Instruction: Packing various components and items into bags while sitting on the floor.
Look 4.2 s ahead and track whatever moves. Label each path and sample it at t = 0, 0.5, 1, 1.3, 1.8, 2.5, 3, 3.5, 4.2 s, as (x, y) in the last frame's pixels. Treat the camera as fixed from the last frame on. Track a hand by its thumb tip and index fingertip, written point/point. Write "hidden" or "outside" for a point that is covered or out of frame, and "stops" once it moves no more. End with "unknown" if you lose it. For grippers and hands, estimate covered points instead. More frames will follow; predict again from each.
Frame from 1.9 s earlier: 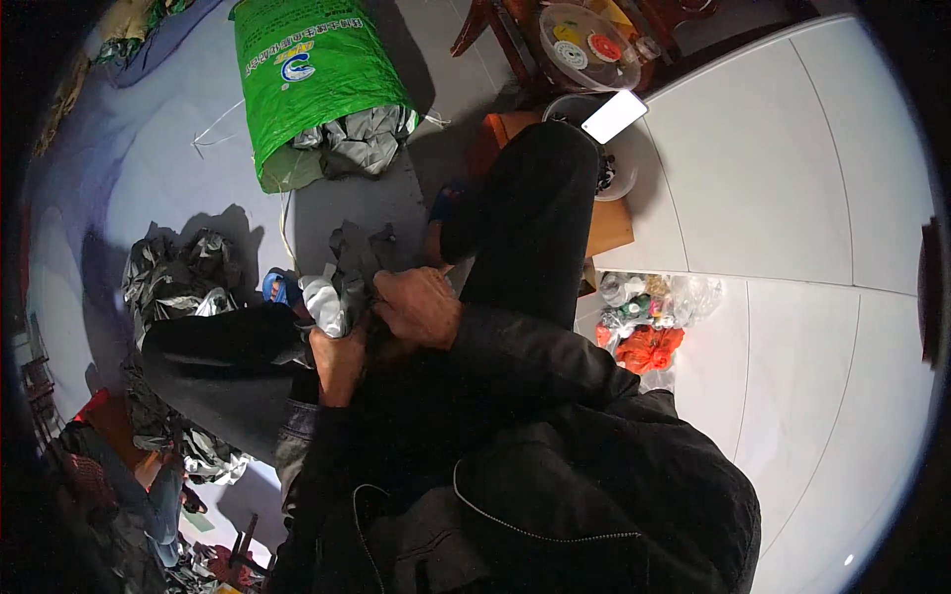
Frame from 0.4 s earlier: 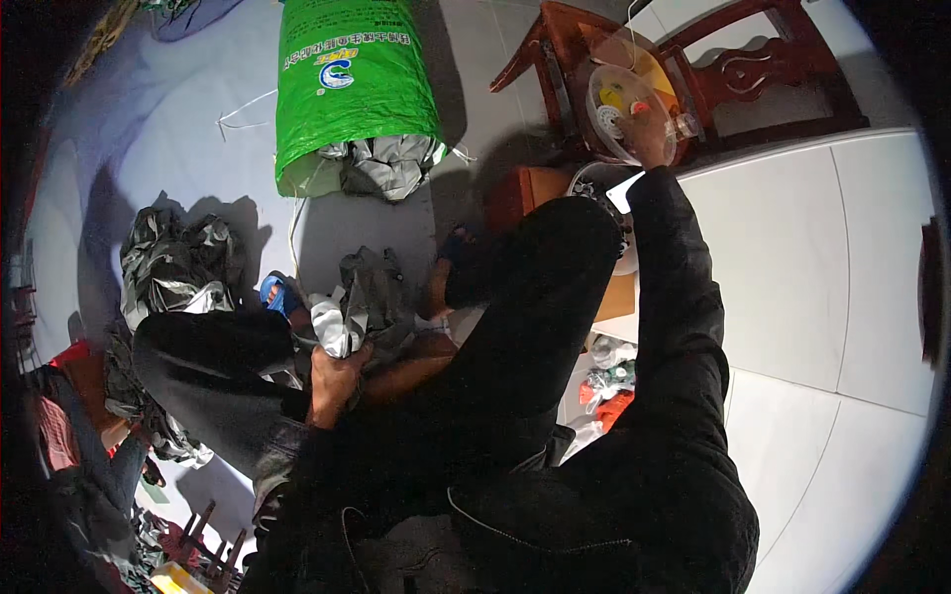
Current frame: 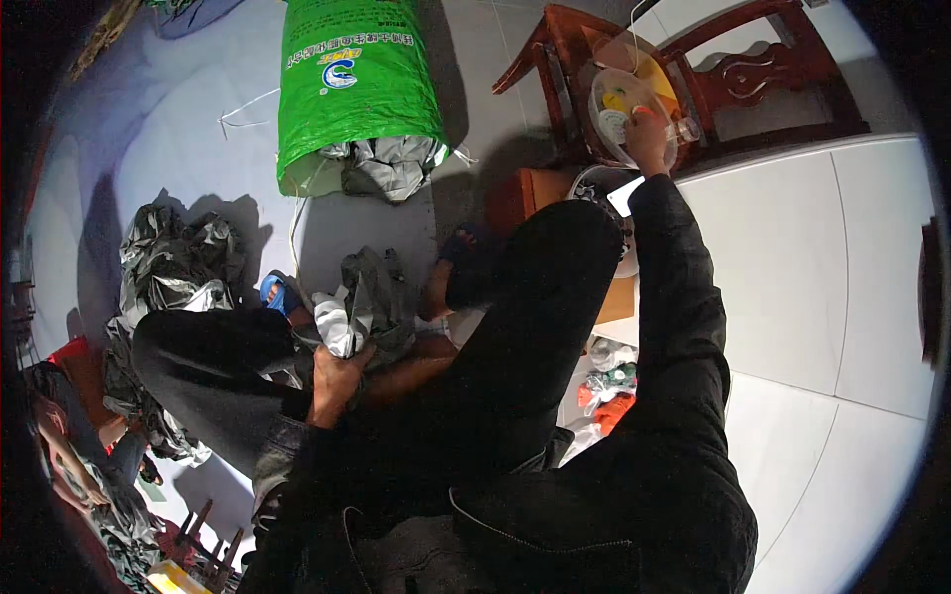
grey and silver folding umbrella: (364, 309) (364, 306) (360, 311) (381, 306) (328, 347) (325, 368) (322, 374) (336, 356) (340, 344)
white plastic disc: (614, 126) (625, 127) (610, 108) (416, 204) (368, 321) (359, 365) hidden hidden hidden
left hand: (370, 347)/(360, 336) (374, 348)/(359, 332) (372, 352)/(371, 345) (383, 343)/(386, 339) (367, 388)/(369, 373) (350, 383)/(337, 371) (337, 380)/(313, 350) (332, 383)/(324, 371) (331, 376)/(327, 361)
right hand: (624, 119)/(633, 117) (645, 120)/(648, 109) (632, 105)/(635, 101) (440, 197)/(432, 187) (369, 313)/(370, 308) (367, 355)/(358, 347) (364, 368)/(354, 361) (348, 376)/(346, 374) (354, 361)/(359, 355)

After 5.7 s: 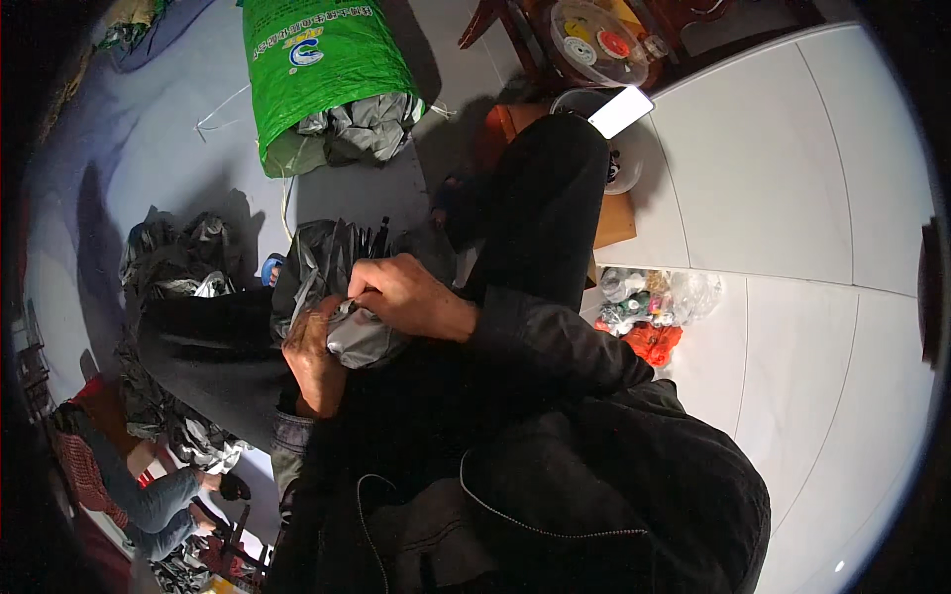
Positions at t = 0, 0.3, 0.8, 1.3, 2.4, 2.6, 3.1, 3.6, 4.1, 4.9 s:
grey and silver folding umbrella: (339, 291) (338, 295) (352, 301) (387, 281) (390, 267) (384, 260) (321, 250) (331, 250) (334, 253) (357, 246)
left hand: (339, 327)/(337, 300) (348, 333)/(346, 308) (371, 349)/(377, 323) (460, 340)/(464, 320) (503, 337)/(497, 333) (509, 340)/(505, 337) (388, 316)/(386, 311) (350, 324)/(354, 309) (354, 333)/(354, 314) (358, 329)/(362, 317)
right hand: (358, 294)/(361, 290) (353, 251)/(348, 248) (369, 231)/(382, 229) (239, 392)/(245, 388) (378, 273)/(370, 270) (375, 232)/(367, 230) (363, 173)/(360, 169) (381, 158)/(370, 171) (375, 155)/(362, 172) (400, 156)/(396, 165)

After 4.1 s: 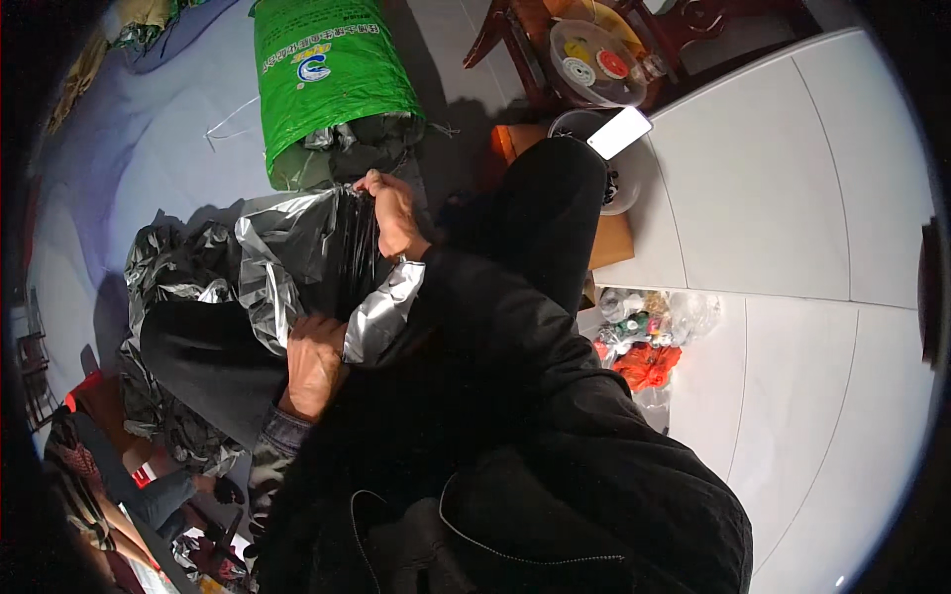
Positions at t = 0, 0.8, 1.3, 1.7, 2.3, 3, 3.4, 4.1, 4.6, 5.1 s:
grey and silver folding umbrella: (330, 270) (354, 264) (349, 271) (343, 279) (347, 286) (326, 294) (312, 298) (311, 293) (304, 296) (298, 293)
left hand: (349, 350)/(350, 332) (354, 347)/(357, 335) (362, 348)/(364, 329) (356, 357)/(356, 338) (360, 365)/(360, 347) (332, 375)/(332, 359) (325, 379)/(325, 366) (318, 382)/(319, 354) (315, 379)/(324, 353) (319, 363)/(327, 341)
right hand: (371, 172)/(359, 189) (398, 172)/(393, 182) (383, 171)/(381, 180) (373, 170)/(370, 179) (373, 176)/(369, 187) (359, 191)/(355, 200) (345, 195)/(342, 203) (352, 208)/(353, 227) (344, 198)/(335, 215) (330, 197)/(330, 215)

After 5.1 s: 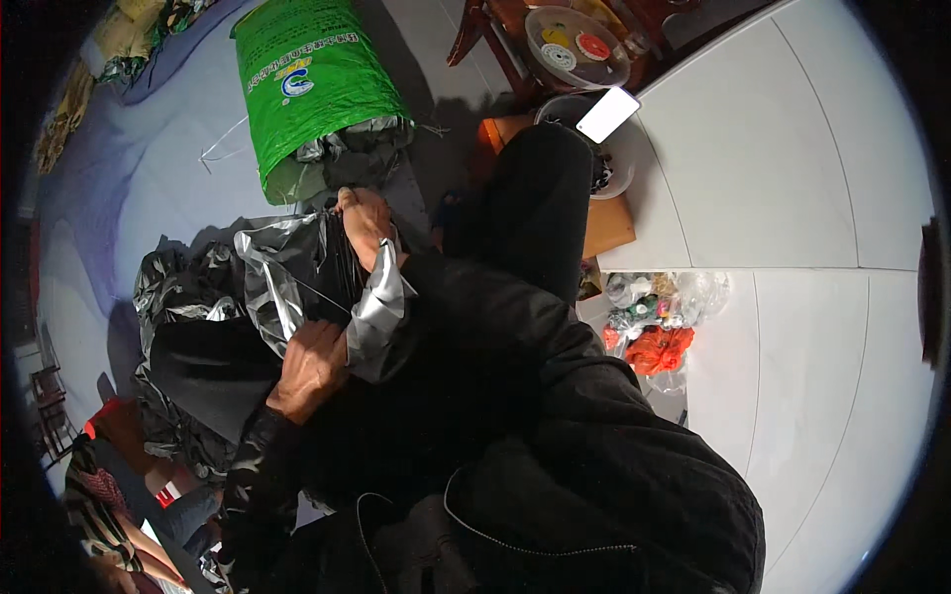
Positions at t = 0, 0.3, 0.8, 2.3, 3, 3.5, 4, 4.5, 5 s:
grey and silver folding umbrella: (318, 288) (317, 287) (317, 284) (320, 283) (304, 244) (305, 258) stops
left hand: (343, 356)/(351, 333) (350, 352)/(353, 334) (354, 351)/(356, 332) (373, 359)/(362, 330) (309, 262)/(310, 256) (316, 265)/(314, 257) (319, 263)/(318, 275) (298, 259)/(303, 267) (293, 257)/(306, 273)
right hand: (345, 195)/(345, 213) (339, 198)/(340, 210) (333, 202)/(338, 211) (329, 213)/(334, 224) (315, 247)/(309, 239) (316, 250)/(310, 246) (322, 256)/(318, 254) (321, 266)/(314, 257) (324, 268)/(328, 258)

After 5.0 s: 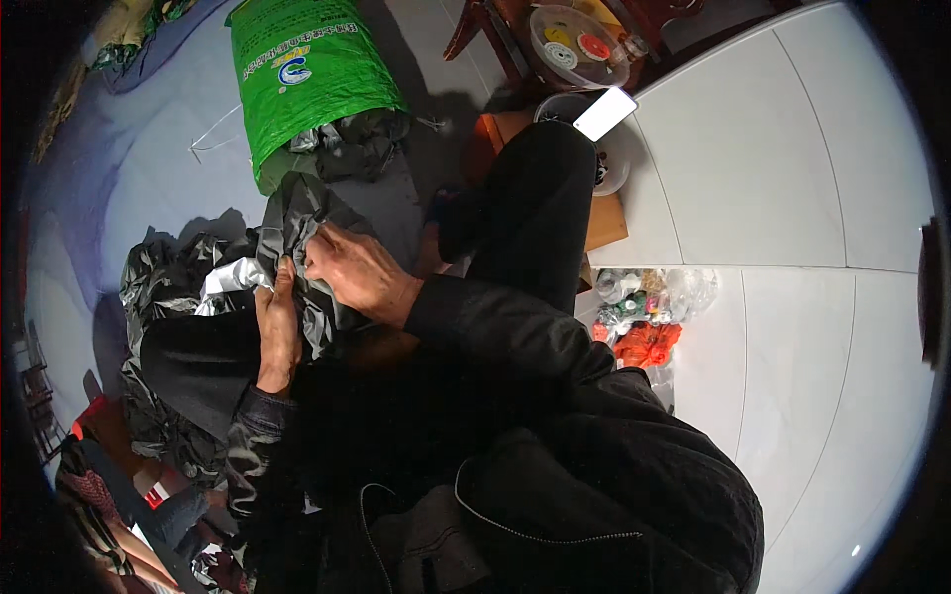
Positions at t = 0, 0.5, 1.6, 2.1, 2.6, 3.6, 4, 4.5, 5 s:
grey and silver folding umbrella: (297, 258) (292, 253) (285, 249) stops
left hand: (283, 260)/(297, 275) (294, 264)/(304, 284) (301, 266)/(302, 281) (295, 262)/(298, 271) (298, 263)/(299, 275) stops
right hand: (315, 271)/(319, 261) (311, 270)/(326, 265) (313, 277)/(324, 273) (315, 275)/(327, 271) (318, 269)/(328, 273) stops

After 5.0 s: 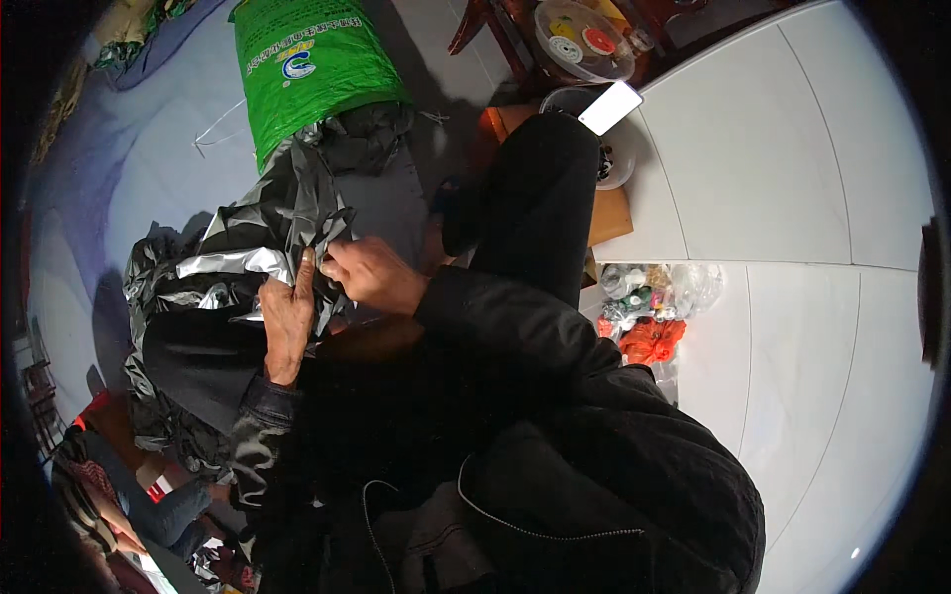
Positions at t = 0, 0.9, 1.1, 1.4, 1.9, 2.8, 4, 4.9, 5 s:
right hand: (324, 269)/(338, 268) (324, 267)/(338, 275) (325, 264)/(339, 268) (325, 268)/(341, 275) (326, 258)/(339, 288) (331, 269)/(335, 262) stops

